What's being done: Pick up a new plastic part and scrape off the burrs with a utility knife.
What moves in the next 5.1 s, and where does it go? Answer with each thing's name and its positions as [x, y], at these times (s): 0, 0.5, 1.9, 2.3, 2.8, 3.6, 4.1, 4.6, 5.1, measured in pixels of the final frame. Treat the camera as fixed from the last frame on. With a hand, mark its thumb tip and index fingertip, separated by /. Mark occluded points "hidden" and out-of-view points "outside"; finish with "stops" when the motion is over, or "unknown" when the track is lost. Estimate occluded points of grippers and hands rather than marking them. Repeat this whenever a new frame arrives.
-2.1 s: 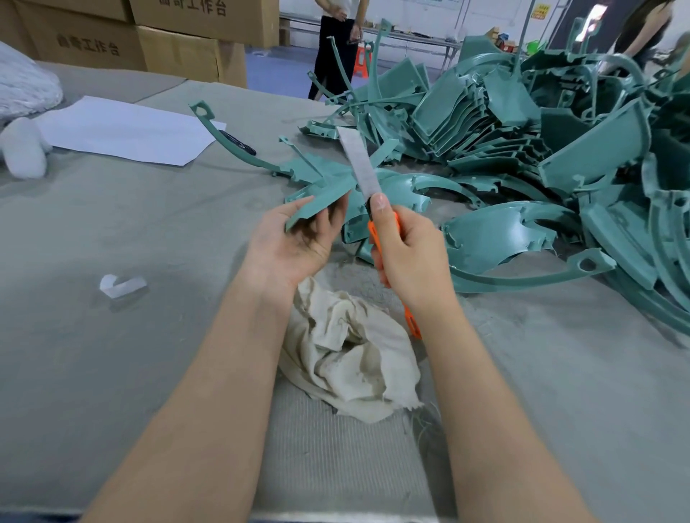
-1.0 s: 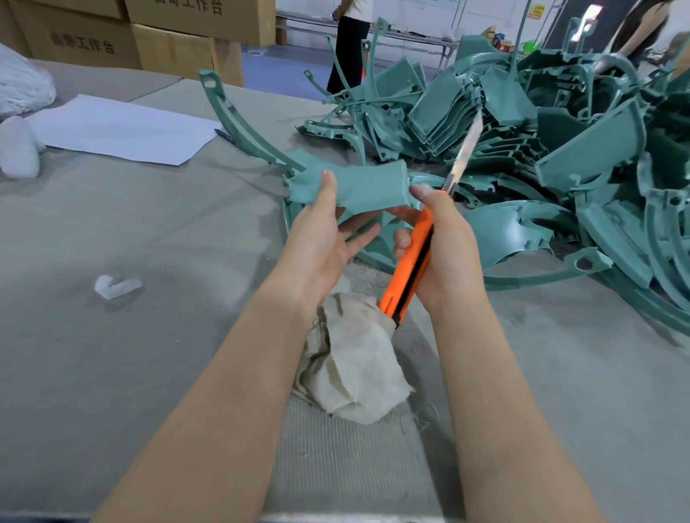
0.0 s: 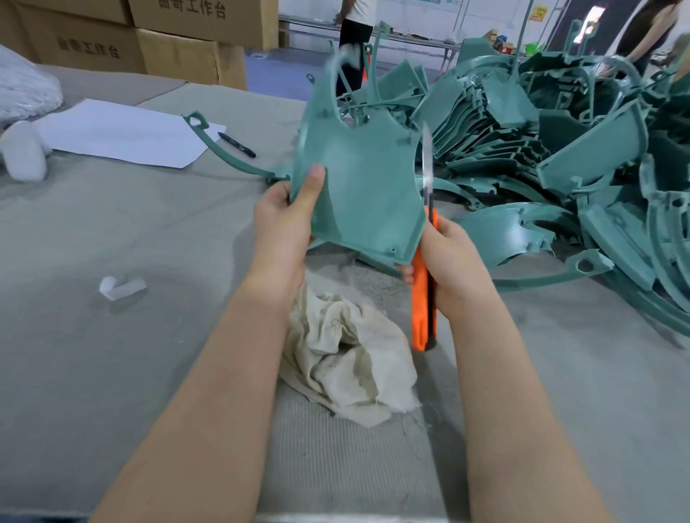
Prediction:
green plastic part with curved arm: [361, 183] [363, 198] [322, 205] [331, 199] [321, 205] [323, 188] [313, 196] [308, 196] [311, 183]
orange utility knife: [427, 246] [427, 222] [363, 260] [416, 220] [386, 232] [342, 263] [371, 235] [369, 239] [355, 251]
left hand: [320, 167]/[326, 186] [349, 184]/[362, 193] [316, 206]/[320, 206] [325, 201]/[333, 199] [323, 200]/[330, 200] [311, 200]/[319, 199] [302, 198]/[304, 195] [297, 197]/[297, 194] [292, 198]/[292, 192]
right hand: [402, 205]/[395, 228] [399, 197]/[419, 219] [342, 221]/[370, 270] [417, 179]/[420, 238] [372, 194]/[393, 250] [311, 242]/[347, 282] [348, 210]/[373, 256] [346, 212]/[370, 259] [324, 231]/[358, 272]

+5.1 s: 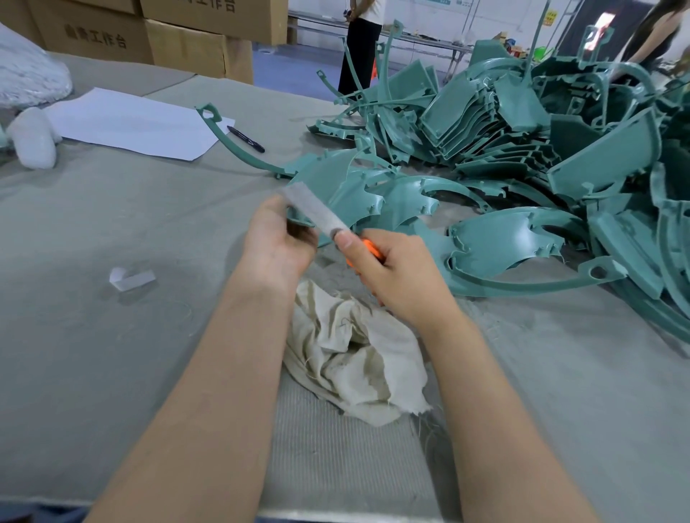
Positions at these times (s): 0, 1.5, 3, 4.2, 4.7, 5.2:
green plastic part with curved arm: [323, 180] [336, 190] [344, 196] [346, 186] [343, 188] [341, 189]
orange utility knife: [367, 250] [388, 258] [464, 233] [434, 235] [427, 234] [424, 232]
left hand: [303, 195]/[304, 189] [319, 186]/[319, 188] [318, 181]/[325, 179] [315, 169]/[323, 170] [313, 172]/[319, 170] [311, 173]/[316, 171]
right hand: [337, 229]/[369, 271] [367, 215]/[382, 269] [484, 178]/[434, 223] [439, 180]/[411, 236] [435, 185]/[432, 245] [428, 183]/[431, 241]

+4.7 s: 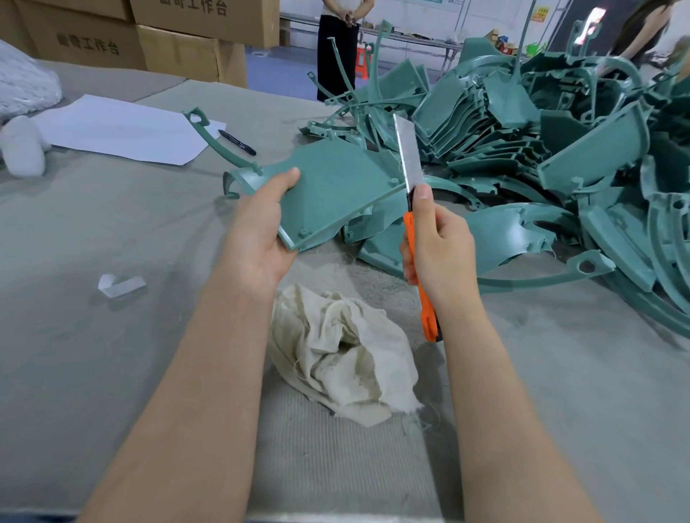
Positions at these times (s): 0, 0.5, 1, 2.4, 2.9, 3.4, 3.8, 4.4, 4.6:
green plastic part with curved arm: [332, 189] [330, 190] [327, 178] [304, 164] [384, 177] [335, 167] [295, 148] [371, 198] [412, 205]
orange utility knife: [415, 232] [411, 230] [349, 242] [401, 243] [401, 287] [399, 293] [412, 295] [411, 303] [411, 303]
left hand: [301, 174]/[307, 171] [300, 175]/[305, 172] [289, 169]/[304, 175] [270, 157]/[285, 150] [341, 172]/[363, 172] [298, 165]/[316, 157] [259, 152]/[276, 144] [346, 175]/[356, 168] [371, 180]/[389, 176]
right hand: [422, 183]/[422, 243] [416, 182]/[420, 240] [325, 221]/[347, 265] [403, 190]/[389, 240] [363, 248]/[354, 255] [368, 277]/[359, 284] [386, 277]/[395, 288] [529, 206]/[471, 168] [445, 200]/[399, 182]

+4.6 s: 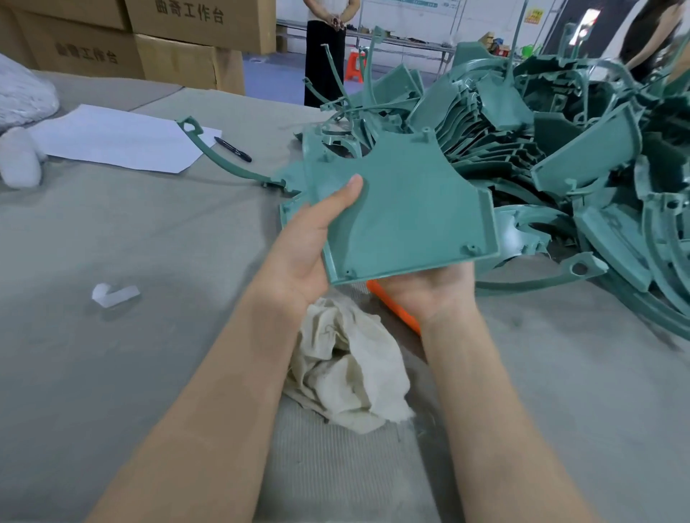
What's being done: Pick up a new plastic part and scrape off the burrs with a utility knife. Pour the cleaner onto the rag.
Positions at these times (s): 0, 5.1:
green plastic part with curved arm: [404, 210] [325, 276]
off-white rag: [347, 363] outside
left hand: [363, 186]/[381, 182] outside/[671, 81]
right hand: [438, 204]/[391, 188] outside/[613, 217]

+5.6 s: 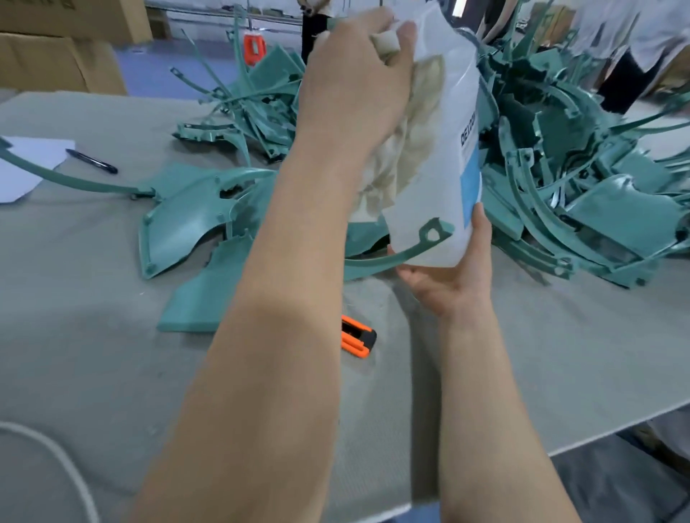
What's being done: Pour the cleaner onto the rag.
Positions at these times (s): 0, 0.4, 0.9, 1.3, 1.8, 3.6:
off-white rag: [408, 129] [376, 139] [353, 169] [335, 148] [279, 224] [271, 238]
white cleaner jug with blue label: [440, 146] [420, 161] [410, 157] [404, 157] [396, 157] [366, 190]
left hand: [405, 13]/[406, 35] [369, 64]/[365, 92] [332, 94]/[321, 60] [330, 60]/[306, 63] [251, 172]/[245, 179] [254, 218]/[268, 223]

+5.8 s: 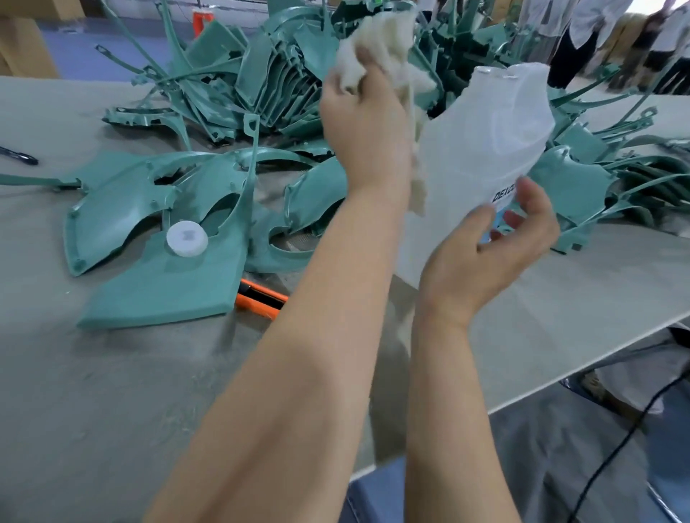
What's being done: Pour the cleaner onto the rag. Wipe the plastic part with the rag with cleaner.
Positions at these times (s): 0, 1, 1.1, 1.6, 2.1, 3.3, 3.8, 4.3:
off-white rag: [390, 65] [163, 143] [266, 166] [443, 161] [344, 217] [518, 249] [628, 234] [529, 128]
white cleaner jug with blue label: [480, 162] [480, 162] [480, 162] [451, 227] [439, 242] outside outside outside
small white jug cap: [187, 238] [238, 140] [315, 63] [499, 74] [491, 81] outside outside outside
left hand: [366, 68]/[389, 72] [78, 110]/[46, 103] [184, 83]/[172, 79] [463, 144]/[453, 127] [464, 134]/[469, 130] outside/[676, 132] [652, 247]/[620, 214] [503, 89]/[549, 102]
right hand: [494, 213]/[519, 184] [230, 148]/[244, 112] [315, 59]/[341, 29] [480, 63]/[503, 52] [507, 63]/[531, 26] unknown

